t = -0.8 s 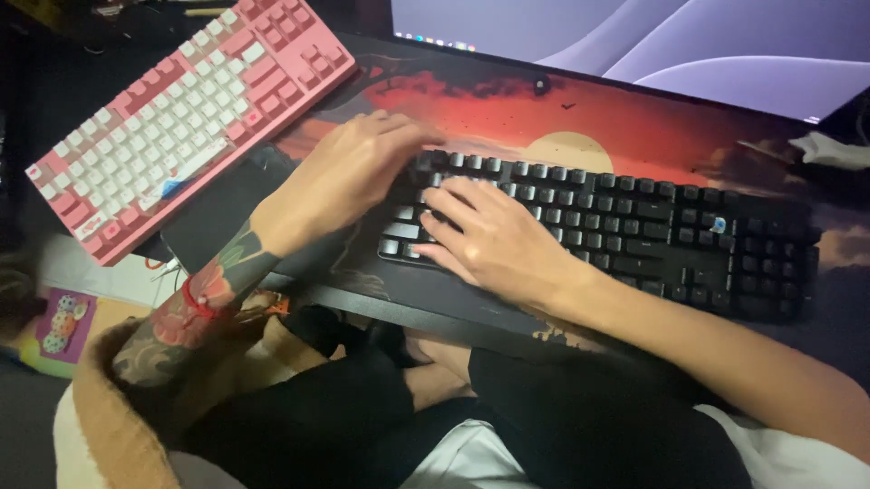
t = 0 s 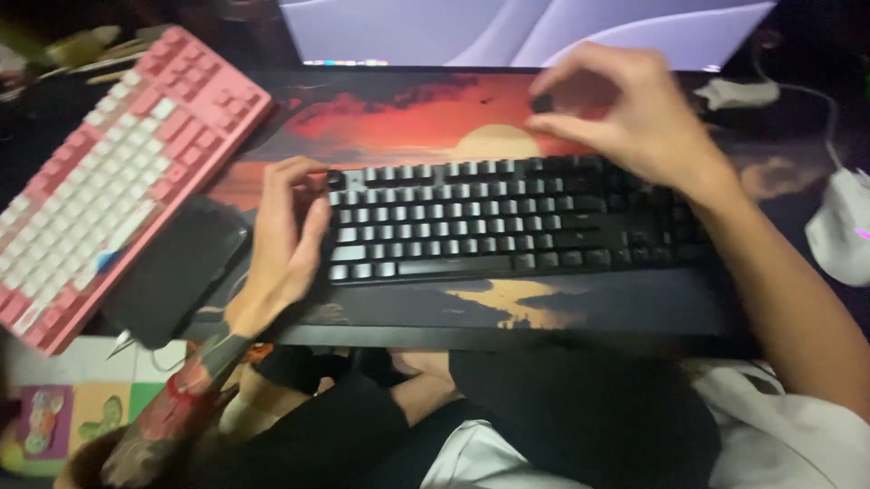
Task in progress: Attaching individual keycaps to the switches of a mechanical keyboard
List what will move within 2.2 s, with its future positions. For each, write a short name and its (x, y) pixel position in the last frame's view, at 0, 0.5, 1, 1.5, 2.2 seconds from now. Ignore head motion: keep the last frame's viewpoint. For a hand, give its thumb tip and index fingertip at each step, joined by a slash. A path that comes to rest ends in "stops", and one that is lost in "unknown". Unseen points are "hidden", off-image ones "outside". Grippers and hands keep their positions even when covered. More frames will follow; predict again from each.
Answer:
black keycap: (541, 103) (683, 182) (675, 175) (660, 173) (634, 183)
right hand: (528, 127)/(539, 97) (671, 201)/(679, 170) (667, 191)/(675, 164) (659, 193)/(666, 157) (647, 191)/(656, 175)

